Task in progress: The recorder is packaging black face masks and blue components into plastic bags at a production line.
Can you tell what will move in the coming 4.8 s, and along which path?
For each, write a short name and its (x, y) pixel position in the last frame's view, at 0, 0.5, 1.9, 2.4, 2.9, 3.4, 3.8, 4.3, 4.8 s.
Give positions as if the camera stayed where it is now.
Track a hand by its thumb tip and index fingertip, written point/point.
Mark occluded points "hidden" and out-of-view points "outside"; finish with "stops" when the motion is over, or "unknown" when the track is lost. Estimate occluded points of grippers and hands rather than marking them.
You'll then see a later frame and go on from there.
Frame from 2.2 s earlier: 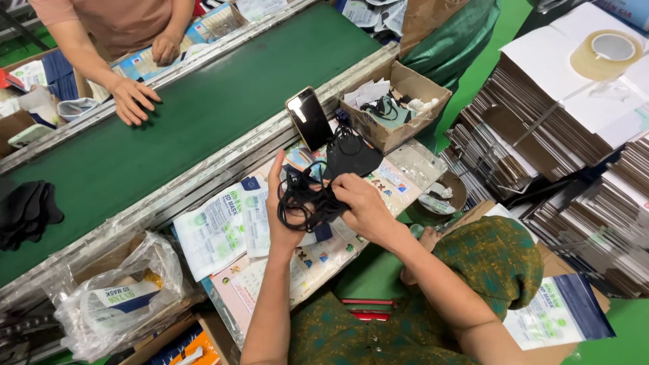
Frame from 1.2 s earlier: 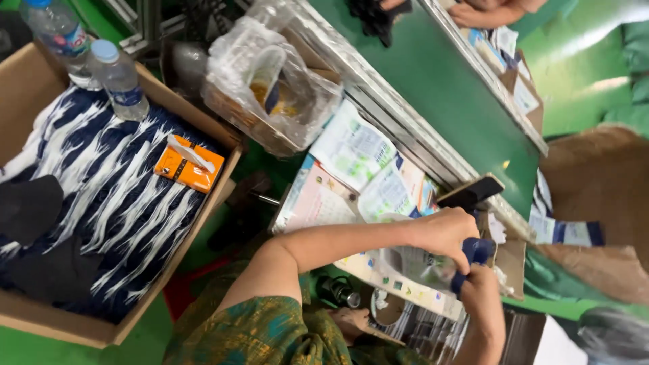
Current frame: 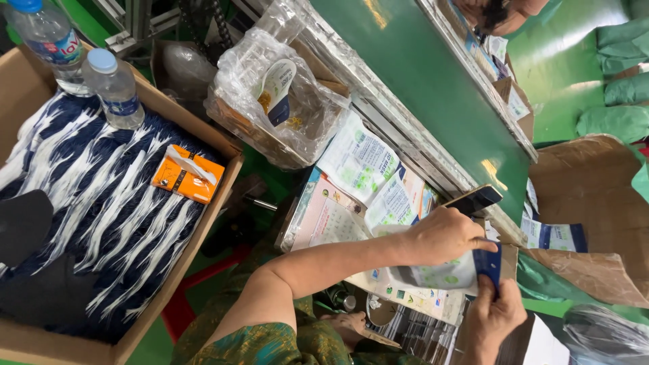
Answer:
white and blue mask bag: (451, 266) (502, 187) hidden hidden hidden hidden hidden hidden hidden
white and blue mask bag: (393, 206) (361, 205) (352, 161) stops
stack of black face masks: hidden hidden hidden hidden hidden outside (425, 99) (436, 298) (422, 265)
left hand: (494, 252)/(469, 244) (408, 252)/(422, 224) (389, 73)/(401, 46) (380, 73)/(396, 49) unknown
right hand: (485, 274)/(488, 289) (520, 231)/(498, 219) (397, 256)/(395, 250) (395, 253)/(394, 248) (395, 248)/(393, 243) (394, 251)/(393, 245) (422, 250)/(429, 240) (448, 310)/(447, 288) (439, 293)/(444, 288)

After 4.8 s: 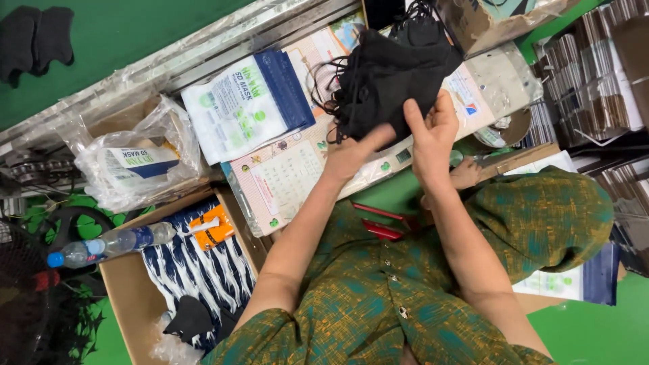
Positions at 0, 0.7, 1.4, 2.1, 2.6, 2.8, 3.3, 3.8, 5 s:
white and blue mask bag: (246, 104) (246, 104) (239, 104) (239, 95) (263, 92) (264, 95) (266, 94) (346, 79) (409, 124)
stack of black face masks: (383, 89) (376, 136) (393, 104) (382, 96) (386, 93) (386, 94) (384, 91) (377, 108) hidden
left hand: (382, 148)/(376, 115) (378, 147)/(361, 96) (283, 73)/(262, 66) (276, 69)/(272, 69) (300, 84)/(299, 83) (301, 83)/(303, 81) (314, 83)/(312, 84) (377, 103)/(353, 39) (427, 119)/(424, 106)
right hand: (413, 99)/(423, 83) (371, 147)/(371, 95) (378, 120)/(385, 101) (371, 120)/(379, 95) (374, 119)/(382, 91) (373, 119)/(381, 91) (370, 117)/(377, 90) (389, 108)/(399, 76) (430, 116)/(436, 110)

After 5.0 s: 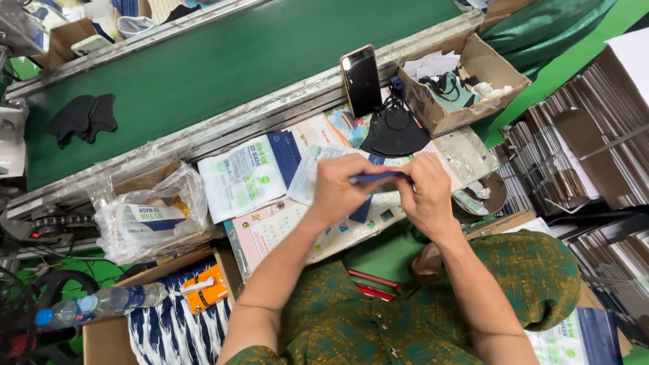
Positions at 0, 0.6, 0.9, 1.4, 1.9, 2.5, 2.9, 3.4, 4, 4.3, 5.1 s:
white and blue mask bag: (377, 182) (349, 180) hidden hidden hidden hidden hidden hidden hidden hidden hidden
white and blue mask bag: (312, 177) (312, 177) (338, 192) (261, 187) (246, 178) stops
stack of black face masks: (83, 119) (83, 119) (83, 119) (83, 119) (83, 119) (83, 119) (83, 119) (83, 119) (147, 98) (238, 93) (371, 154)
left hand: (389, 178)/(386, 168) (340, 145)/(339, 138) (359, 177)/(349, 150) (322, 187)/(302, 168) (282, 143)/(267, 122) (243, 86)/(219, 69) (246, 88)/(218, 71) (245, 87)/(224, 70) (163, 106)/(147, 91) (243, 111)/(235, 100) (339, 206)/(344, 174)
right hand: (393, 177)/(395, 172) (378, 166)/(388, 165) (479, 39)/(470, 42) (396, 168)/(391, 162) (361, 181)/(359, 175) (370, 179)/(366, 179) (368, 179)/(365, 179) (369, 178)/(366, 179) (370, 176)/(367, 177) (357, 154)/(364, 128) (406, 157)/(416, 138)

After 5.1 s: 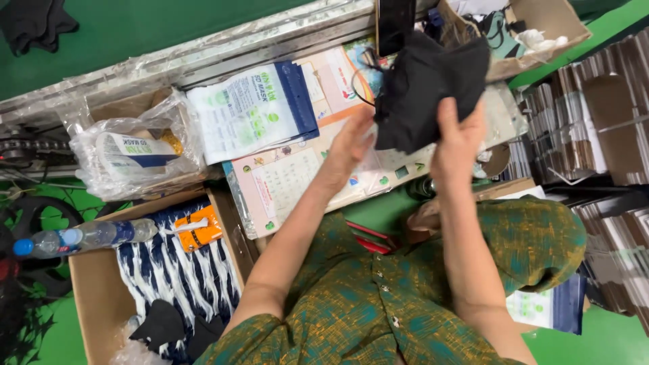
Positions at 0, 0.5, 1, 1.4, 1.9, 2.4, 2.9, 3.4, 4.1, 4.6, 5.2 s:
white and blue mask bag: (253, 109) (253, 109) (253, 109) (253, 109) (288, 108) (355, 97) (402, 146) (412, 126) (422, 127) (389, 119) hidden
stack of black face masks: (426, 91) (385, 144) (383, 156) (379, 159) (403, 115) (397, 105) hidden hidden hidden hidden hidden
left hand: (357, 147)/(364, 109) (386, 165)/(360, 106) (372, 164)/(372, 148) (375, 164)/(388, 147) (334, 110)/(325, 103) (358, 99)/(350, 63) (415, 131)/(409, 68) (420, 126)/(424, 103) (428, 119)/(433, 111) (386, 77)/(381, 67) (356, 55)/(347, 23)
right hand: (447, 97)/(461, 74) (384, 160)/(392, 129) (372, 167)/(380, 129) (368, 159)/(374, 127) (389, 131)/(405, 105) (389, 114)/(400, 93) (426, 141)/(426, 134) (437, 131)/(429, 121) (441, 120)/(448, 116) (426, 109)/(434, 109) outside

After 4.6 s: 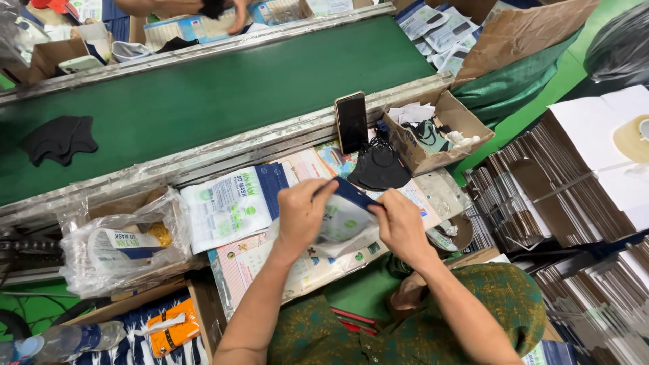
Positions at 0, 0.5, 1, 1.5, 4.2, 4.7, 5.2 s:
stack of black face masks: (59, 140) (59, 140) (59, 140) (59, 140) (59, 140) (59, 140) (136, 160)
left hand: (335, 185)/(331, 178) (313, 172)/(304, 151) (377, 211)/(379, 207) (371, 208)/(374, 203) (369, 210)/(372, 207) (287, 154)/(280, 135) unknown
right hand: (372, 206)/(378, 205) (442, 116)/(426, 106) unknown

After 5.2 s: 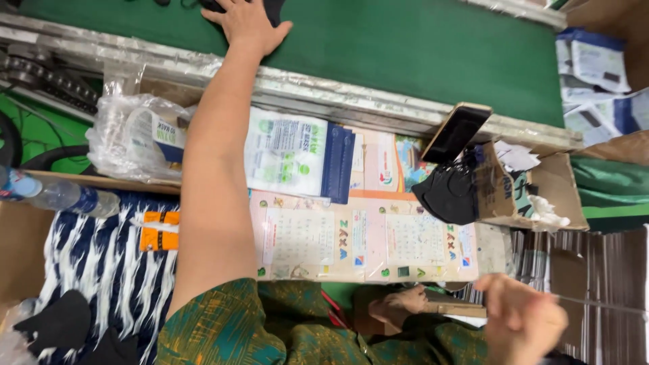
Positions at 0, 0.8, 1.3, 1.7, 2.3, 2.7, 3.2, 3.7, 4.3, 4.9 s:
white and blue mask bag: (296, 157) (296, 157) (296, 157) (296, 157) (296, 157) (296, 157) (296, 157) (299, 173) (315, 172) (406, 220)
stack of black face masks: (342, 99) (519, 311) (598, 329) (460, 261) (430, 276) (423, 278) (433, 287) (442, 274) (430, 279) outside
right hand: (542, 306)/(510, 323) (441, 219)/(454, 192) (486, 233)/(507, 221) (432, 258)/(497, 231) (387, 262)/(402, 242) (382, 261)/(404, 232) (390, 247)/(395, 234) (401, 239)/(416, 224) (394, 235)/(406, 211) (423, 252)/(429, 235)

